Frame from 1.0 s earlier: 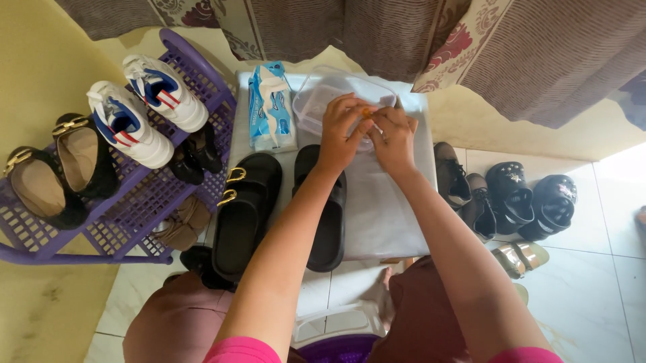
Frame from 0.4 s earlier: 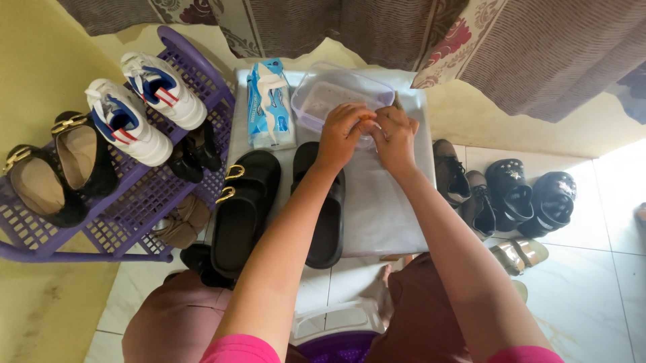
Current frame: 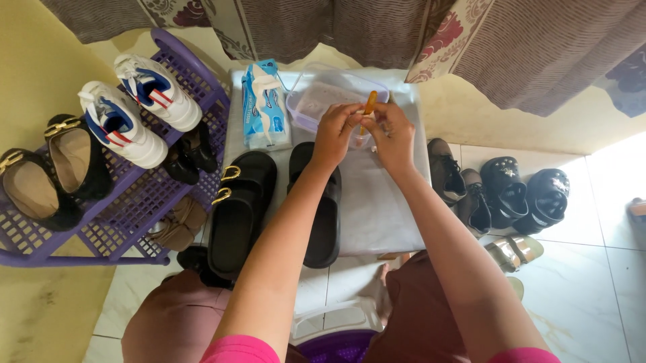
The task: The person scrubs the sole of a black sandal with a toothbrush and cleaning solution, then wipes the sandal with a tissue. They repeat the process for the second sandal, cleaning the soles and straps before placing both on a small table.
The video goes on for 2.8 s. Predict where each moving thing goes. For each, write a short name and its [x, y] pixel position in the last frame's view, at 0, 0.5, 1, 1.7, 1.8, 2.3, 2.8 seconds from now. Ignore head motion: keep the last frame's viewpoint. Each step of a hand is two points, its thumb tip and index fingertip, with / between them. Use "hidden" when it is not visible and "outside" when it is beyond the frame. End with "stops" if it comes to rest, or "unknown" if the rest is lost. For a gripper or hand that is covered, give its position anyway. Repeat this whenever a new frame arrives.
small orange toothbrush: [369, 105] [368, 109] [356, 111] [357, 112] [357, 111] [357, 111] [371, 119]
crumpled white tissue: [367, 116] [367, 121] [374, 114] [410, 115] [406, 124] [412, 126] hidden
left hand: [361, 113]/[366, 105] [359, 114]/[361, 112] [358, 111]/[362, 112] [358, 111]/[363, 112] [358, 112]/[363, 111] [359, 112]/[363, 112] [373, 128]/[379, 117]
right hand: [359, 120]/[370, 108] [359, 124]/[369, 116] [371, 121]/[378, 116] [403, 118]/[403, 112] [386, 129]/[400, 116] [409, 129]/[409, 141] [371, 127]/[369, 109]

